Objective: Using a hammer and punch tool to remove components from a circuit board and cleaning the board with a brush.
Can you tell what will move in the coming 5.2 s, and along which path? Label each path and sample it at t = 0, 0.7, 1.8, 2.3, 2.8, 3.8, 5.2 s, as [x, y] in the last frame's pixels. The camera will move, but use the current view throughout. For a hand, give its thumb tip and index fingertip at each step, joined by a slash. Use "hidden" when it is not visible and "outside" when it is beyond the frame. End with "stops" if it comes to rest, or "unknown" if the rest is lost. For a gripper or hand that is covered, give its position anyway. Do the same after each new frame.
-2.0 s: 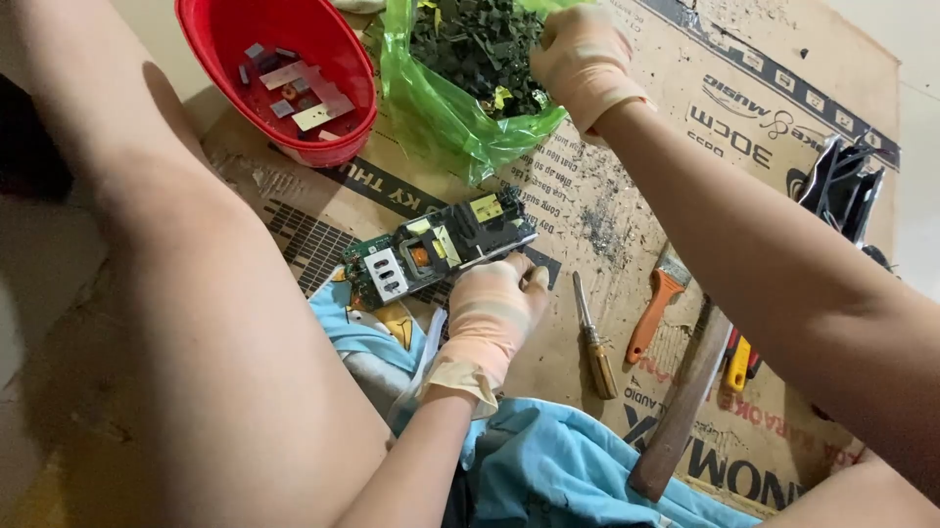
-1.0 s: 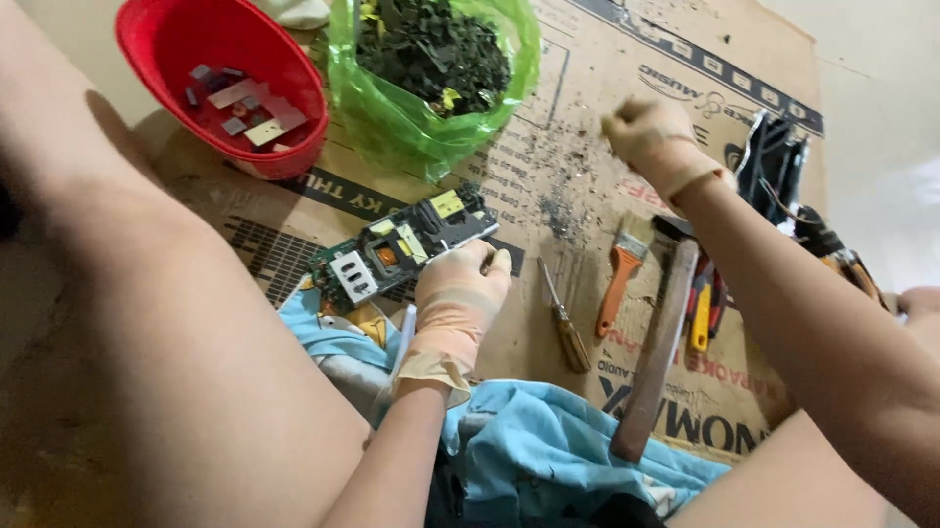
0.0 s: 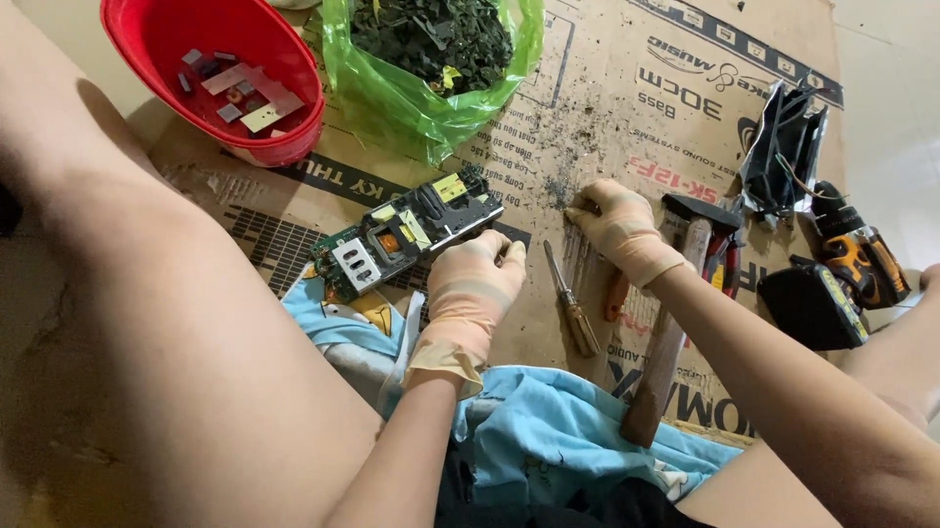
orange-handled paintbrush: [623, 273] [623, 273] [623, 273] [623, 273] [623, 273] [623, 273] [679, 251]
left hand: [519, 248]/[512, 256] [515, 253]/[503, 254] [526, 263]/[517, 267] [527, 257]/[519, 263] [517, 255]/[509, 256] [516, 254]/[511, 260] [539, 264]/[528, 265]
right hand: [568, 216]/[578, 202] [526, 67]/[521, 58] [624, 167]/[628, 160] [600, 173]/[609, 169] [540, 59]/outside [553, 44]/[560, 52] [633, 272]/[661, 261]

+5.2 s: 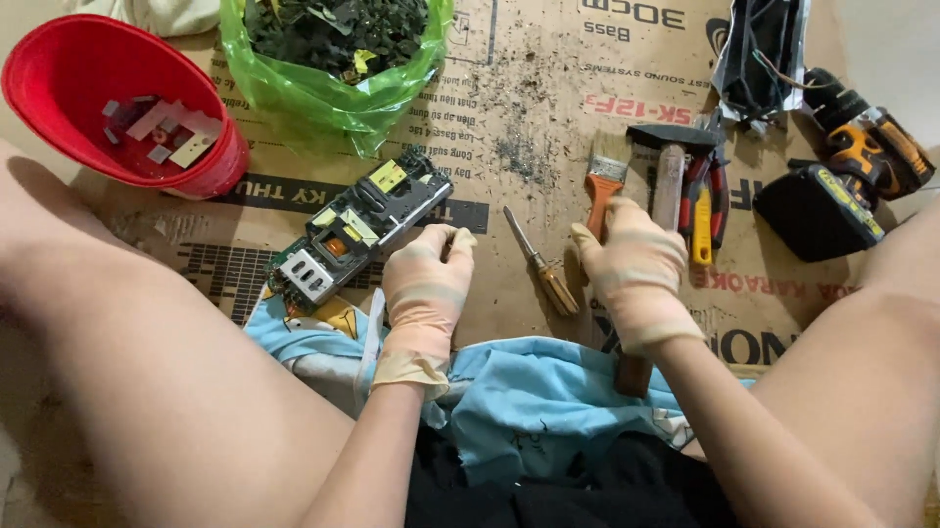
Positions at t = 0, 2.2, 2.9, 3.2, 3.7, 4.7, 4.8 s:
orange-handled paintbrush: [602, 192] [658, 175] [612, 156] [633, 192] [640, 197] [655, 223] [627, 209]
left hand: [471, 236]/[467, 239] [495, 216]/[516, 228] [492, 204]/[513, 214] [491, 208]/[509, 218] [491, 206]/[509, 216] [476, 215]/[493, 221] [482, 215]/[495, 222]
right hand: [578, 223]/[608, 206] [661, 136]/[669, 144] [621, 169]/[623, 177] [617, 163]/[621, 170] [638, 180]/[639, 188] [653, 205]/[657, 224] [625, 187]/[630, 201]

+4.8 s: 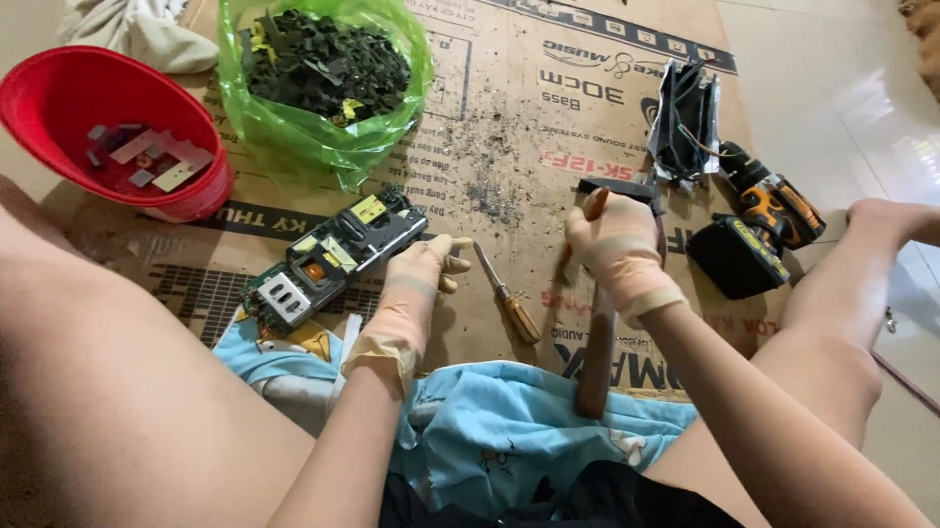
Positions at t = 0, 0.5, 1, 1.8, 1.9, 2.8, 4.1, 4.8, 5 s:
orange-handled paintbrush: [577, 235] [526, 222] [539, 136] [533, 152] [527, 170] [551, 187] [512, 183] [446, 253] [501, 194]
amber-handled screwdriver: [504, 295] [504, 295] [504, 295] [504, 295] [504, 295] [504, 295] [356, 258] stops
left hand: [445, 239]/[458, 247] [442, 242]/[453, 249] [438, 248]/[450, 254] [439, 245]/[450, 252] [438, 245]/[449, 252] [488, 281]/[475, 304] [373, 271]/[372, 288] stops
right hand: [576, 217]/[582, 230] [527, 207]/[523, 204] [541, 143]/[540, 135] [530, 150]/[530, 144] [527, 162]/[525, 153] [547, 184]/[547, 175] [506, 184]/[508, 180] [448, 234]/[451, 232] [495, 184]/[503, 195]

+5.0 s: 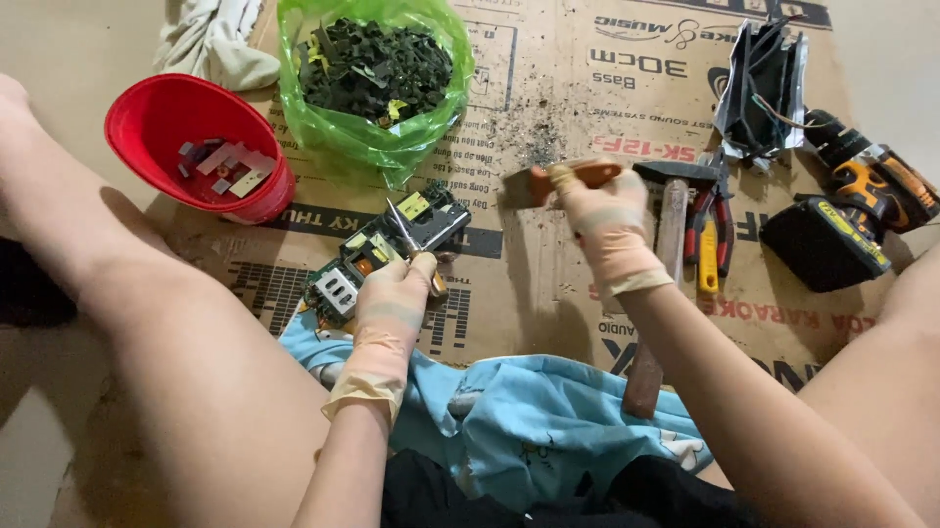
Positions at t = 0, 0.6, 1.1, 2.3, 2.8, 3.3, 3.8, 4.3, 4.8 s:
orange-handled paintbrush: [555, 180] [560, 189] [560, 85] [544, 88] [511, 85] [545, 64] [510, 84] [489, 78] [596, 35]
amber-handled screwdriver: [416, 252] [423, 255] [475, 259] [477, 248] stops
left hand: [431, 262]/[430, 278] [439, 263]/[439, 282] [481, 270]/[475, 282] [482, 261]/[477, 283] [484, 268]/[477, 284] [482, 269]/[473, 285] [479, 268]/[475, 283] [485, 271]/[473, 296] [483, 270]/[477, 289]
right hand: [548, 171]/[557, 182] [555, 184]/[559, 179] [564, 75]/[563, 72] [548, 86]/[541, 86] [516, 86]/[509, 86] [550, 72]/[550, 62] [516, 93]/[502, 86] [487, 74]/[484, 68] [578, 63]/[579, 68]

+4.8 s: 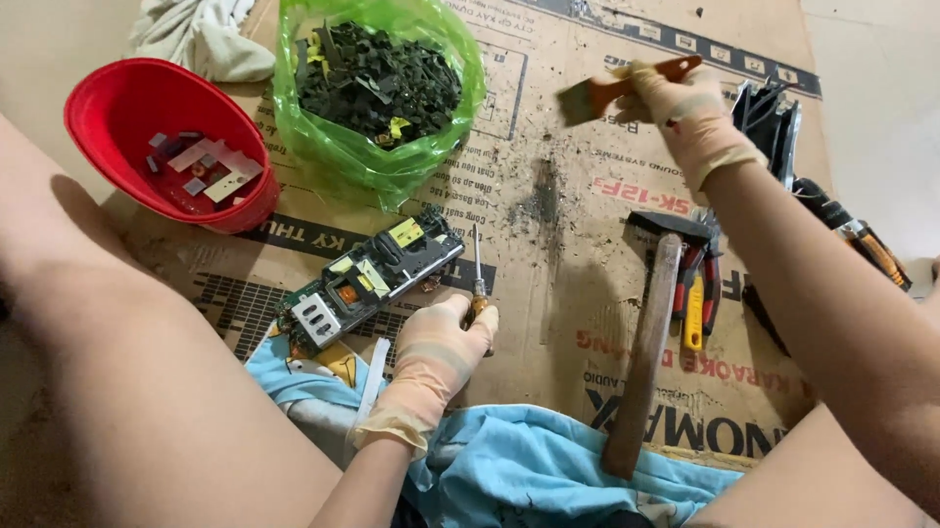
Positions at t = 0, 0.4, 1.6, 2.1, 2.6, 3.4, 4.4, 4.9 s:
orange-handled paintbrush: [620, 89] [614, 120] [616, 184] [664, 210] [625, 238] [648, 229] [613, 222] [567, 260]
left hand: [483, 316]/[473, 334] [483, 315]/[471, 336] [494, 315]/[476, 312] [497, 318]/[480, 308] [503, 319]/[481, 325] [498, 315]/[480, 320] [497, 314]/[481, 307] [496, 315]/[480, 304]
right hand: [598, 114]/[598, 118] [628, 110]/[621, 113] [625, 169]/[631, 172] [640, 199]/[657, 210] [624, 226]/[636, 247] [639, 209]/[649, 233] [624, 196]/[627, 210] [571, 231]/[573, 242]

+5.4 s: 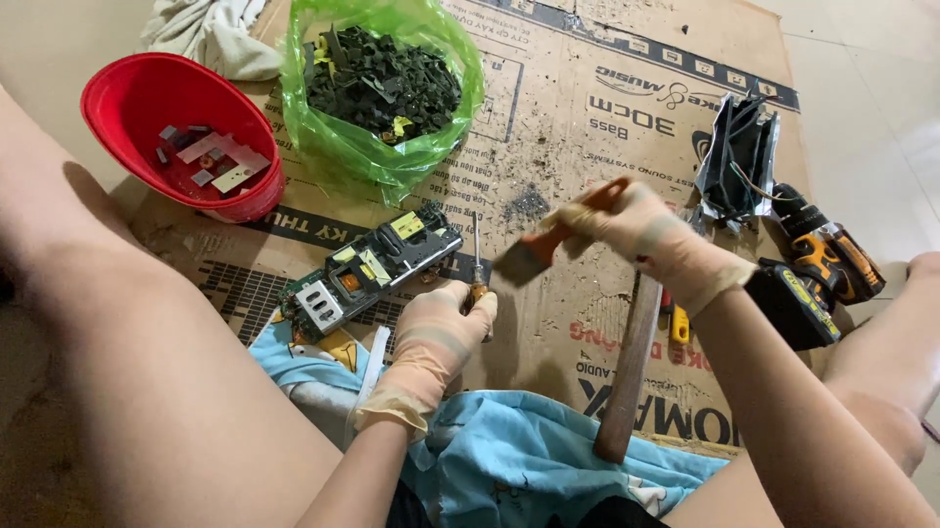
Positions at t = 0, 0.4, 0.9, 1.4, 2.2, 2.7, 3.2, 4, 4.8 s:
orange-handled paintbrush: [555, 235] [551, 219] [532, 231] [531, 218] [542, 180] [537, 197] [522, 194] [555, 170] [561, 147]
right hand: [558, 206]/[563, 215] [556, 196]/[556, 202] [535, 201]/[533, 205] [537, 197]/[540, 199] [545, 161]/[547, 163] [535, 175]/[550, 179] [524, 169]/[535, 175] [558, 158]/[562, 162] [575, 133]/[575, 140]

